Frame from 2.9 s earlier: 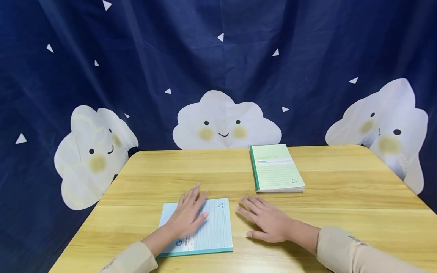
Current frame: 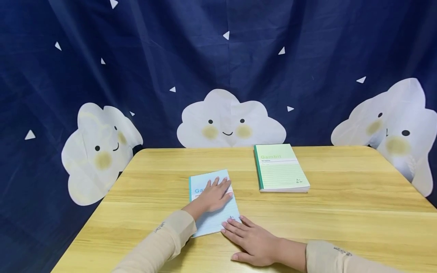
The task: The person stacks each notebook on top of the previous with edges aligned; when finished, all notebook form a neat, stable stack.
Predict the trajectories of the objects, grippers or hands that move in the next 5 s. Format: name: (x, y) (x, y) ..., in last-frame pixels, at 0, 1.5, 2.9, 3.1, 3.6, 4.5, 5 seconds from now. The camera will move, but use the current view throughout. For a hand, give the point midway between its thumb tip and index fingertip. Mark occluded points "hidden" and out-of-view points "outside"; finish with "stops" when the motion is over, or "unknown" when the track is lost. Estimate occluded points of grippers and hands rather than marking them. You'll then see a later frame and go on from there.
light blue notebook: (214, 203) (217, 199) (217, 193) (223, 188) (251, 171) (278, 164) (279, 166)
left hand: (230, 188) (197, 206) (194, 200) (201, 199) (231, 184) (260, 172) (263, 172)
right hand: (225, 244) (233, 210) (237, 205) (244, 197) (274, 178) (298, 170) (299, 174)

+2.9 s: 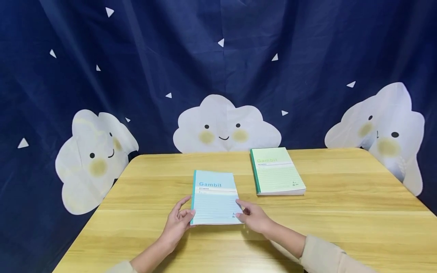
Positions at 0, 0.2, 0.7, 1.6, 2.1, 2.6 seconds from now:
light blue notebook: (215, 197) (220, 192) (248, 174) (274, 167) (275, 169) hidden
left hand: (192, 205) (198, 203) (228, 188) (257, 175) (260, 175) unknown
right hand: (235, 208) (241, 201) (271, 181) (294, 172) (295, 177) unknown

